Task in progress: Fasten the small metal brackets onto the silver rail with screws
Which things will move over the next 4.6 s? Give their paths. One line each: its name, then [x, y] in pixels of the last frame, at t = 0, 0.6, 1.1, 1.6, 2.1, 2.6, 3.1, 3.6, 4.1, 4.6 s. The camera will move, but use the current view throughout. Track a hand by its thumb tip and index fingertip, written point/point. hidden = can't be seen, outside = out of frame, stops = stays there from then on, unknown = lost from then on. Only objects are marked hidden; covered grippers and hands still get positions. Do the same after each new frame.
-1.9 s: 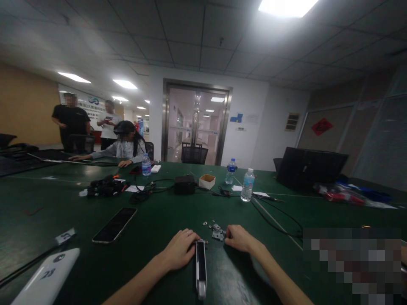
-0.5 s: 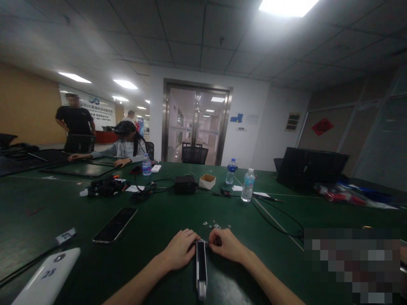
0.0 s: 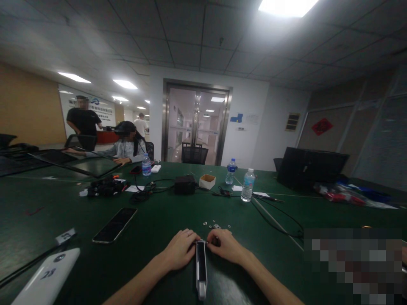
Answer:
small metal bracket: [218, 236] [218, 236] [218, 236] [218, 236] [218, 236] [218, 236] [215, 234] [233, 225] hidden hidden
small metal bracket: [217, 228] [217, 228] [217, 228] [217, 228] [217, 228] [217, 228] [215, 227] [232, 219] [228, 223] [228, 222]
right hand: [210, 245]/[208, 244] [207, 246]/[206, 244] [207, 244]/[206, 245] [213, 239]/[213, 238] [233, 228]/[229, 226] [224, 232]/[220, 228] [216, 229]/[215, 230] [235, 219]/[235, 222] [233, 226]/[230, 226] [234, 224]/[231, 223]

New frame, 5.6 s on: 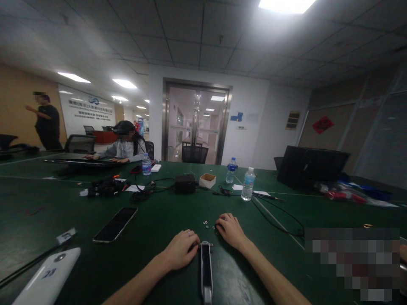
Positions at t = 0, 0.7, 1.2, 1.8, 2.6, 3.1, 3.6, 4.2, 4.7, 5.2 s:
right hand: [219, 225]/[216, 225] [220, 228]/[222, 229] [224, 233]/[223, 233] [217, 232]/[214, 232] [201, 242]/[204, 240] [217, 229]/[212, 225] [217, 231]/[215, 233] stops

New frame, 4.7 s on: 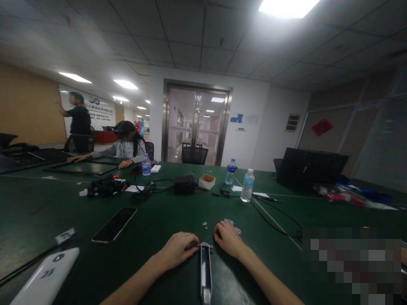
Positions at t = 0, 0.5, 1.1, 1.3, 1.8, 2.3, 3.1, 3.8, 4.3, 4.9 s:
right hand: [217, 233]/[215, 235] [216, 233]/[216, 234] [217, 234]/[216, 234] [217, 234]/[216, 235] [217, 233]/[215, 235] [216, 233]/[213, 233] [206, 245]/[203, 246] [204, 245]/[204, 243] [215, 242]/[216, 243] [215, 247]/[213, 250]

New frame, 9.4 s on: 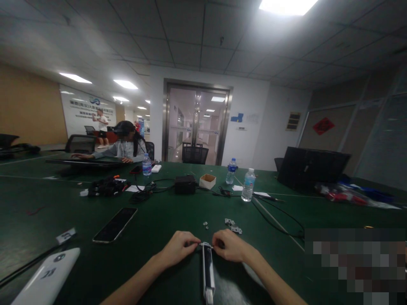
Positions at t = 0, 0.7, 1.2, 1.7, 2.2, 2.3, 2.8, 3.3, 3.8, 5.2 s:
right hand: [217, 248]/[214, 250] [217, 248]/[213, 251] [216, 248]/[213, 249] [217, 249]/[214, 251] [218, 241]/[216, 243] [223, 232]/[222, 235] [234, 229]/[229, 230] [234, 232]/[230, 233] [229, 237]/[229, 237] [206, 242]/[206, 242]

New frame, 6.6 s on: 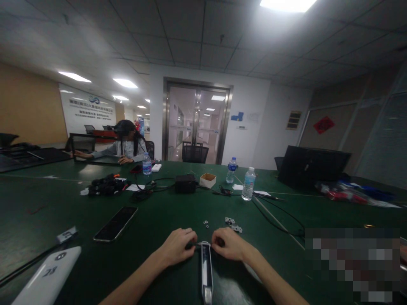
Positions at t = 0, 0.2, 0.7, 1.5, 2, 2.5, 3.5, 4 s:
left hand: [192, 248]/[195, 245] [193, 248]/[196, 245] [195, 247]/[197, 244] [201, 248]/[196, 246] stops
right hand: [215, 246]/[214, 248] [215, 246]/[214, 248] [215, 246]/[214, 249] [214, 247]/[213, 249] [214, 248]/[213, 249] [215, 248]/[213, 250] [213, 243]/[213, 244] [232, 227]/[229, 224]

